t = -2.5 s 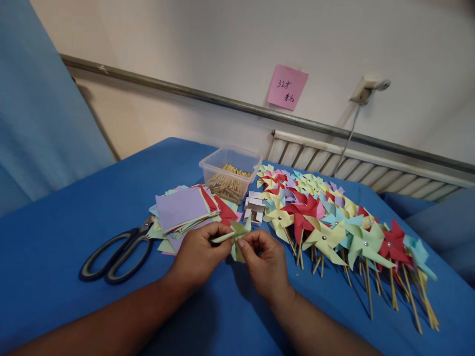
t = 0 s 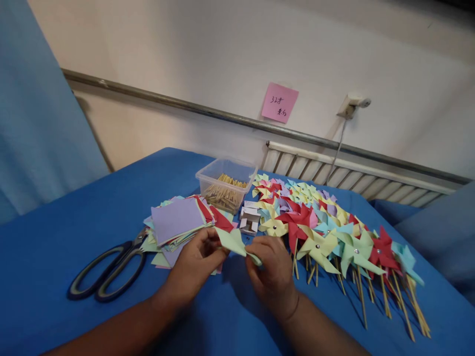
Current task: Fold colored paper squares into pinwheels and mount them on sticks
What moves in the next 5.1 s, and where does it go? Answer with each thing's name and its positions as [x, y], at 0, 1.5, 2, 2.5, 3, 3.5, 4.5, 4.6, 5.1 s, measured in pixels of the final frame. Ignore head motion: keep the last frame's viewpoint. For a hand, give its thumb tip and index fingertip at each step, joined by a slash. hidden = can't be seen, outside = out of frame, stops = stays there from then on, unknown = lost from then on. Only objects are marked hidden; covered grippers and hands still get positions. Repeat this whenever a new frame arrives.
light green paper pinwheel: [236, 244] [236, 269] [238, 268] [233, 260] [237, 251] stops
wooden stick: hidden hidden hidden [249, 177] [243, 272] stops
left hand: [235, 248]/[230, 237] [237, 266]/[227, 268] [237, 265]/[228, 268] [237, 256]/[235, 256] [242, 247]/[238, 253] [246, 249]/[241, 258] [243, 252]/[240, 255] stops
right hand: [251, 257]/[244, 252] [220, 184]/[223, 180] [223, 181]/[226, 176] [248, 182]/[243, 185] [243, 272]/[236, 285] [245, 267]/[239, 282] [243, 269]/[242, 284] stops

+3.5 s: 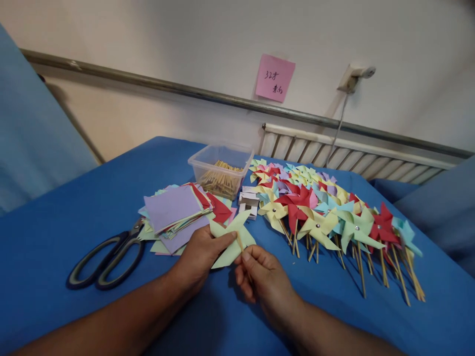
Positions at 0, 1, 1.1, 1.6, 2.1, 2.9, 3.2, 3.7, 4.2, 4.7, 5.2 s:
left hand: [242, 233]/[238, 241] [239, 235]/[237, 239] [239, 235]/[237, 239] [240, 235]/[237, 237] [240, 234]/[236, 235] [242, 235]/[235, 235] [241, 236]/[235, 236] [241, 237]/[235, 233] [241, 237]/[236, 235] [239, 237]/[232, 235] [237, 234]/[229, 233]

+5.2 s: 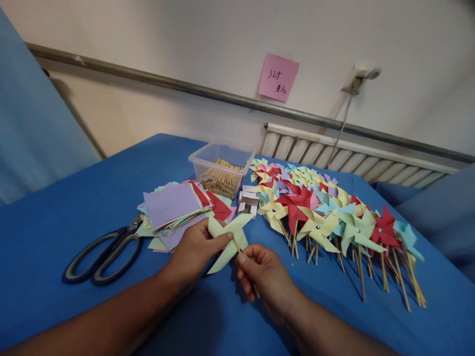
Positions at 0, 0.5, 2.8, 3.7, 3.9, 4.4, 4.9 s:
light green paper pinwheel: [232, 236] [233, 233] [240, 228] [245, 234] [276, 230] [355, 225] [355, 230]
wooden stick: [241, 253] [243, 251] [250, 273] [249, 261] [284, 271] [358, 250] [352, 265]
right hand: [236, 252]/[241, 266] [239, 250]/[243, 262] [229, 241]/[229, 256] [232, 259]/[242, 265] [270, 252]/[273, 261] [342, 243]/[335, 249] [353, 248]/[348, 261]

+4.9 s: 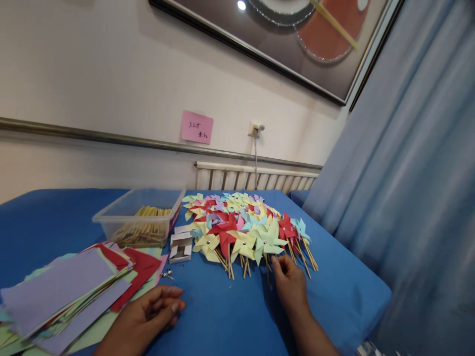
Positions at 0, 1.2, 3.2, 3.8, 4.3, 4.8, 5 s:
purple paper square: [59, 287] [59, 287] [57, 269] [151, 290] [160, 281] [155, 284] [154, 287]
left hand: [184, 300]/[183, 297] [173, 305]/[166, 320] outside [151, 280]/[145, 276] [152, 282]/[138, 301] [156, 286]/[154, 284] [155, 286]/[154, 283]
right hand: [273, 257]/[274, 270] [184, 266]/[184, 268] [167, 298]/[161, 300] [165, 290]/[167, 288] [177, 272]/[182, 286] [171, 280]/[181, 286] [170, 284]/[177, 287]

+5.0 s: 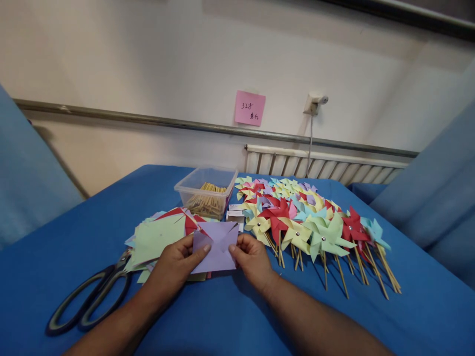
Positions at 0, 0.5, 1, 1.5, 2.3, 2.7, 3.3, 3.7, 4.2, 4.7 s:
purple paper square: [215, 246] [229, 227] [225, 228] [220, 236] [214, 235] [214, 240] [213, 248] stops
left hand: [216, 246]/[215, 242] [207, 238]/[206, 226] [210, 242]/[198, 213] [215, 255]/[214, 229] [211, 247]/[209, 228] [210, 248]/[211, 232] [217, 256]/[218, 243] stops
right hand: [226, 247]/[232, 251] [236, 237]/[238, 240] [237, 235]/[238, 247] [231, 242]/[229, 255] [236, 240]/[240, 228] [221, 266]/[218, 254] [222, 256]/[226, 261] [222, 256]/[226, 266] [218, 259]/[223, 264] [218, 260]/[223, 264]

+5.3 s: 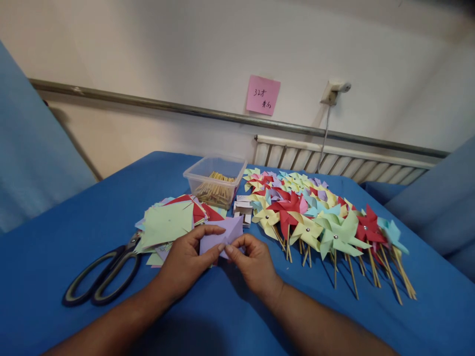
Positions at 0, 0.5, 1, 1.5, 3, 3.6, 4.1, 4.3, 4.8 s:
purple paper square: [223, 237] [223, 238] [222, 238] [226, 261] [220, 222] [225, 228] [231, 229] stops
left hand: [226, 243]/[223, 232] [227, 243]/[223, 231] [227, 244]/[221, 229] [227, 259]/[229, 232] [223, 223]/[222, 235] [227, 228]/[225, 241] [234, 235]/[229, 246] [235, 236]/[228, 249] [234, 238]/[229, 247]
right hand: [225, 247]/[229, 254] [225, 247]/[229, 254] [224, 249]/[231, 251] [222, 258]/[230, 235] [238, 240]/[251, 215] [230, 243]/[231, 247] [236, 239]/[240, 248] stops

